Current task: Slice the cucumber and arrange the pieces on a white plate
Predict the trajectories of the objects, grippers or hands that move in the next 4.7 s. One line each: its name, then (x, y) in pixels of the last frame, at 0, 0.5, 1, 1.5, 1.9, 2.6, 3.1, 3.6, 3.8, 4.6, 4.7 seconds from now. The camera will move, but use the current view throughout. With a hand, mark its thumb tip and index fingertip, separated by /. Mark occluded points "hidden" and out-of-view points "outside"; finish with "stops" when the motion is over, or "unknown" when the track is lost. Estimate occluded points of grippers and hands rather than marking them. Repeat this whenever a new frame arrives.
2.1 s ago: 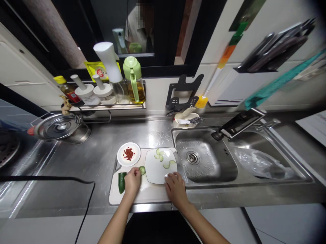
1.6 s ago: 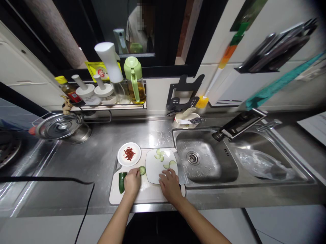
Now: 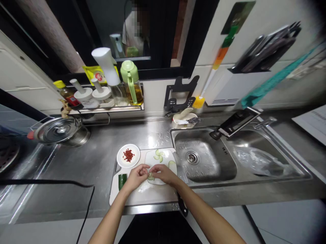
thin cucumber slice: (151, 173) (158, 174) (164, 178) (170, 171) (169, 166) stops
left hand: (149, 173)/(150, 168) (157, 168)/(157, 170) (165, 168)/(165, 176) (169, 167)/(167, 165) (166, 161)/(168, 160) (166, 159)/(167, 160) (165, 160)/(166, 162) (165, 163)/(166, 166) (166, 163)/(166, 167) (139, 175)/(140, 171) (139, 174)/(140, 171)
right hand: (152, 175)/(150, 173) (161, 175)/(160, 175) (170, 179)/(168, 180) (174, 177)/(173, 172) (174, 170)/(172, 167) (175, 168)/(173, 167) (175, 169)/(173, 170) (173, 175)/(170, 172) (173, 175)/(170, 171) (168, 183)/(165, 183) (167, 184)/(164, 183)

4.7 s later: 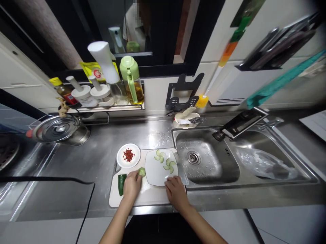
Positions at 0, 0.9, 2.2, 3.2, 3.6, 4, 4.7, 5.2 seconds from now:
thin cucumber slice: (142, 172) (142, 172) (159, 175) (161, 179) stops
left hand: (139, 175)/(140, 171) (140, 174)/(139, 175) (158, 170)/(157, 167) (157, 172)/(158, 174) (156, 172)/(157, 172) (155, 178)/(162, 175) (154, 183)/(161, 175) (139, 174)/(141, 169)
right hand: (168, 185)/(164, 185) (163, 184)/(160, 184) (163, 176)/(161, 180) (166, 180)/(164, 177) (165, 179)/(164, 178) (168, 189)/(163, 184) stops

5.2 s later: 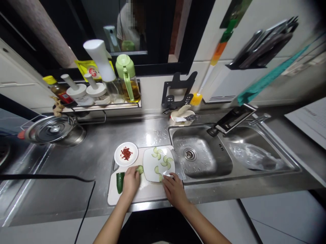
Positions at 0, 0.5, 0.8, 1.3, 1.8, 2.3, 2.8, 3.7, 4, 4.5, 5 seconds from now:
thin cucumber slice: (140, 169) (140, 169) (140, 169) (140, 169) (142, 170) (152, 171) (155, 173) (158, 174) stops
left hand: (137, 171)/(139, 167) (137, 172)/(137, 169) (138, 171)/(137, 169) (137, 171)/(137, 172) (142, 168)/(141, 167) (152, 169)/(151, 168) (154, 168)/(156, 169) (154, 175)/(155, 174) stops
right hand: (166, 185)/(161, 181) (164, 185)/(160, 182) (165, 186)/(161, 183) (165, 185)/(161, 182) (158, 175)/(154, 173) (153, 169)/(152, 170) (156, 171)/(154, 172) (162, 168)/(161, 170) (162, 168)/(162, 170) (161, 168)/(162, 170) (164, 170)/(163, 172)

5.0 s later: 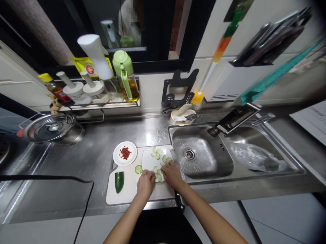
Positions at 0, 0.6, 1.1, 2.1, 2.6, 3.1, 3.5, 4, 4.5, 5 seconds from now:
thin cucumber slice: (139, 169) (139, 169) (138, 169) (145, 169) (147, 169) (147, 166) (147, 164) stops
left hand: (153, 176)/(155, 176) (137, 171)/(137, 168) (136, 171)/(136, 169) (144, 169)/(143, 170) (144, 162)/(146, 168) (145, 164)/(145, 163) (143, 165)/(144, 165) (142, 165)/(142, 162) stops
right hand: (163, 170)/(163, 173) (165, 172)/(163, 174) (164, 174)/(162, 176) (149, 166)/(146, 166) (151, 166)/(149, 168) (154, 164)/(151, 165) (153, 159)/(152, 161) (152, 158)/(151, 161) (154, 165)/(152, 164) (154, 167)/(152, 165)

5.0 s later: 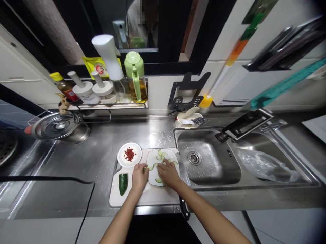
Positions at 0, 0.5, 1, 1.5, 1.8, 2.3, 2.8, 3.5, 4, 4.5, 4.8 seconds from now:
thin cucumber slice: hidden hidden (143, 172) (144, 173) (145, 172) (152, 174) (152, 176) (152, 170) (152, 168) stops
left hand: (147, 169)/(148, 166) (143, 168)/(143, 165) (140, 173)/(140, 170) (140, 173)/(141, 174) (142, 173)/(141, 175) (151, 173)/(148, 173) (149, 167)/(149, 173) (151, 167)/(149, 166) (150, 164)/(149, 164) stops
right hand: (159, 170)/(157, 168) (161, 170)/(158, 168) (162, 183)/(159, 183) (161, 184)/(158, 184) (159, 178)/(156, 179) (155, 171)/(153, 171) (155, 173)/(153, 174) (156, 174)/(155, 176) (157, 172)/(157, 170) (159, 170)/(158, 167) (158, 169)/(158, 168)

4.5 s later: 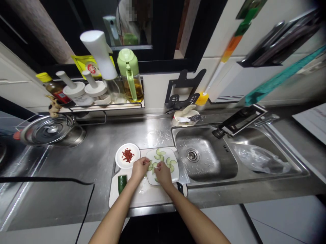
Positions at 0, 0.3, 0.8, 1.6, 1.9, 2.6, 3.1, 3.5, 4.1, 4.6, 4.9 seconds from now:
left hand: (148, 163)/(150, 163) (148, 163)/(149, 163) (148, 163)/(149, 163) (144, 165)/(145, 165) (128, 164)/(129, 164) (121, 158)/(121, 158) (132, 161)/(133, 163) (150, 169)/(152, 171) stops
right hand: (158, 170)/(158, 167) (157, 169)/(157, 167) (156, 168)/(156, 168) (160, 173)/(159, 174) (160, 178)/(160, 179) (160, 178)/(159, 181) (161, 178)/(160, 179) (160, 173)/(156, 170) (157, 171)/(152, 167) stops

